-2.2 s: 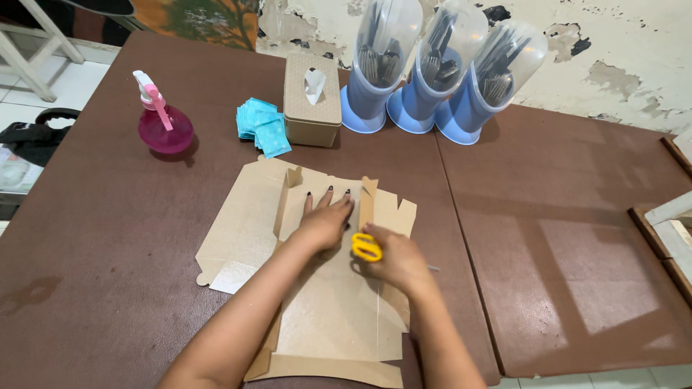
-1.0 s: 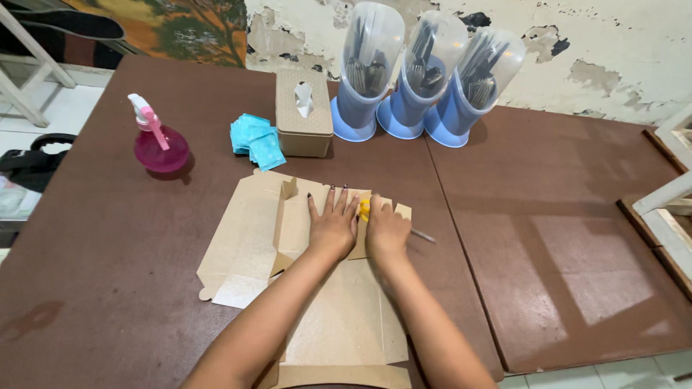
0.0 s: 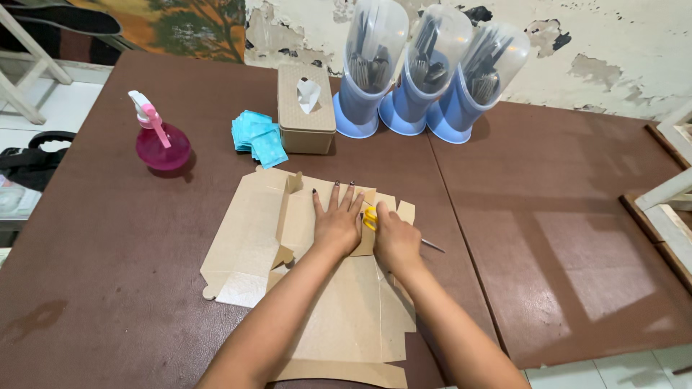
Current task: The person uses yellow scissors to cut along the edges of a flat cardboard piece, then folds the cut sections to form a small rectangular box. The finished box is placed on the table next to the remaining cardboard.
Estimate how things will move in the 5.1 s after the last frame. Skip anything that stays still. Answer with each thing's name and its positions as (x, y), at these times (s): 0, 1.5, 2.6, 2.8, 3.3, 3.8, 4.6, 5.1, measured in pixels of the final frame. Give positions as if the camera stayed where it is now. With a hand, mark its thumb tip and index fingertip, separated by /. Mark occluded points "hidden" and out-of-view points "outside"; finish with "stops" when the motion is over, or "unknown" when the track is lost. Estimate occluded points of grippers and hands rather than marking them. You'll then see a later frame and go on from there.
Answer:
yellow-handled scissors: (378, 223) (378, 210) (379, 201) (380, 226) (377, 210) (378, 199) (379, 233) (379, 238)
right hand: (383, 230)/(383, 215) (384, 215)/(385, 202) (383, 202)/(385, 190) (383, 226)/(386, 217) (383, 213)/(386, 202) (382, 204)/(383, 190) (384, 238)/(385, 225) (384, 242)/(385, 232)

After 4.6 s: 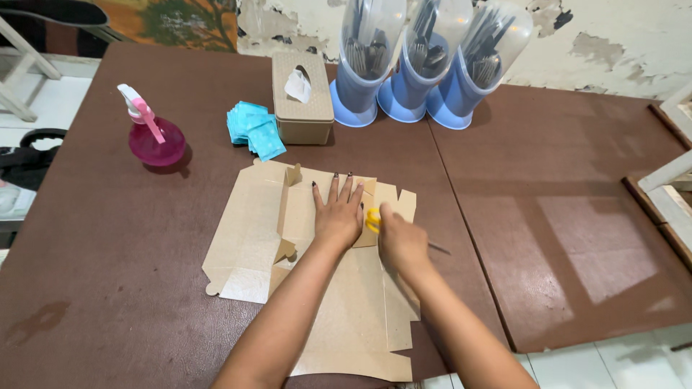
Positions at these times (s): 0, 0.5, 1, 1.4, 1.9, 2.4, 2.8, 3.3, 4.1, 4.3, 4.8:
yellow-handled scissors: (381, 224) (381, 229) (379, 189) (382, 241) (415, 207) (406, 220) (400, 223) (399, 220) (406, 207) (382, 199) (325, 153)
foldable brown cardboard box blank: (331, 270) (329, 270) (329, 269) (330, 271) (335, 272) (342, 237) (337, 236) (336, 235) (329, 227) stops
left hand: (358, 208)/(359, 182) (359, 208)/(360, 183) (358, 208)/(360, 184) (358, 211)/(359, 187) (373, 235)/(370, 201) (378, 230)/(378, 204) (359, 238)/(366, 208) (372, 226)/(366, 199) (366, 217)/(360, 190) stops
right hand: (386, 229)/(387, 216) (387, 233)/(387, 223) (384, 193)/(385, 179) (388, 251)/(389, 240) (397, 211)/(415, 202) (390, 229)/(395, 228) (395, 232)/(392, 217) (389, 230)/(394, 216) (393, 217)/(408, 195) (381, 206)/(384, 186) (330, 152)/(318, 136)

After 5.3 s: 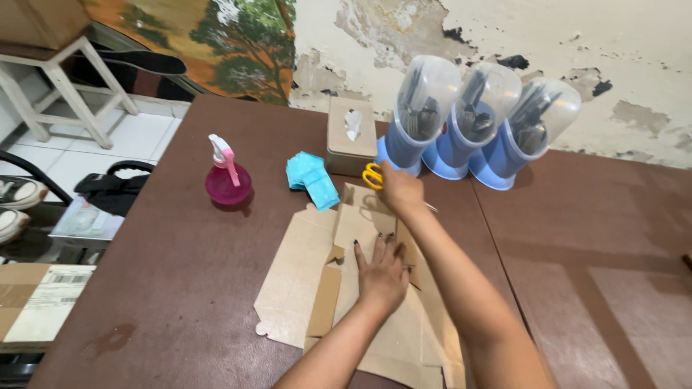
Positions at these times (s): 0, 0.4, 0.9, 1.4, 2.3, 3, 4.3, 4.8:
yellow-handled scissors: (378, 179) (433, 259) (423, 260) (421, 257) (421, 250) (458, 290) (434, 330) (435, 320)
left hand: (404, 270)/(399, 243) (403, 272)/(403, 245) (403, 272)/(404, 245) (403, 273)/(404, 245) (402, 273)/(404, 246) (406, 335)/(396, 277) (413, 288)/(415, 259) (412, 280)/(413, 253)
right hand: (378, 189)/(385, 172) (432, 263)/(441, 250) (429, 268)/(428, 252) (427, 267)/(426, 247) (426, 259)/(425, 239) (441, 305)/(460, 269) (425, 349)/(432, 302) (441, 328)/(443, 315)

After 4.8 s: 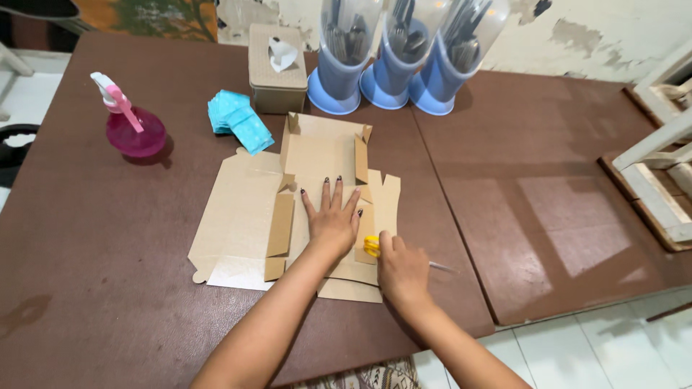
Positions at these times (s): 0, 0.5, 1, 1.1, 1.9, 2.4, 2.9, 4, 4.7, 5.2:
yellow-handled scissors: (378, 247) (379, 227) (379, 211) (381, 230) (379, 220) (379, 237) (380, 236) (379, 237) (380, 237) (384, 259)
right hand: (385, 254)/(385, 242) (384, 232)/(384, 217) (385, 215)/(387, 205) (387, 236)/(387, 221) (385, 226)/(385, 214) (386, 242)/(387, 231) (386, 243)/(387, 229) (386, 240)/(386, 227) (385, 242)/(387, 230) (386, 265)/(392, 249)

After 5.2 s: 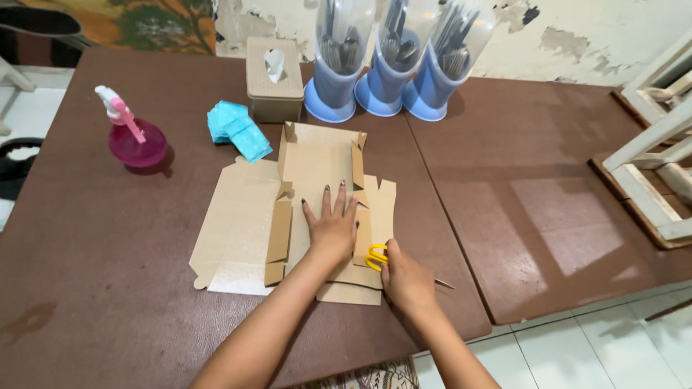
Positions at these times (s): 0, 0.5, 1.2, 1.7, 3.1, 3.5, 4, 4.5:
yellow-handled scissors: (383, 259) (408, 274) (394, 263) (385, 235) (387, 230) (391, 264) (423, 237) (415, 238)
left hand: (355, 226)/(353, 197) (367, 274)/(364, 222) (368, 265)/(365, 221) (368, 269)/(366, 221) stops
right hand: (384, 265)/(390, 249) (402, 284)/(412, 266) (378, 280)/(392, 251) (392, 244)/(393, 234) (391, 242)/(394, 233) (395, 275)/(399, 266) (417, 237)/(430, 215) (413, 234)/(422, 217)

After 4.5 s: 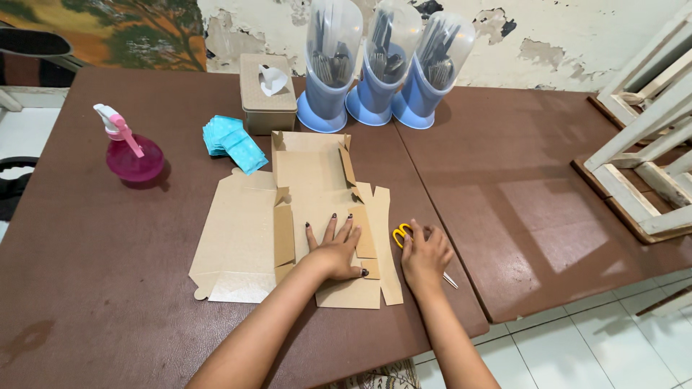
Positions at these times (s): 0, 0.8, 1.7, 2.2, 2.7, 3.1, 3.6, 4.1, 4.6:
foldable brown cardboard box blank: (319, 207) (328, 188) (288, 126) (289, 163) (261, 192) (258, 193) (252, 197) (243, 194) (248, 179)
left hand: (361, 276)/(357, 224) (358, 256)/(351, 241) (358, 211)/(340, 194) (355, 204)/(341, 197) (339, 196)/(342, 191) (337, 196)/(342, 185) (323, 195)/(327, 179) (327, 187)/(330, 186) (325, 204)/(306, 167)
right hand: (406, 237)/(413, 220) (407, 227)/(407, 212) (373, 162)/(368, 162) (370, 174)/(369, 174) (350, 183)/(350, 176) (346, 184)/(346, 177) (348, 185)/(349, 175) (342, 185)/(340, 176) (348, 177)/(350, 140)

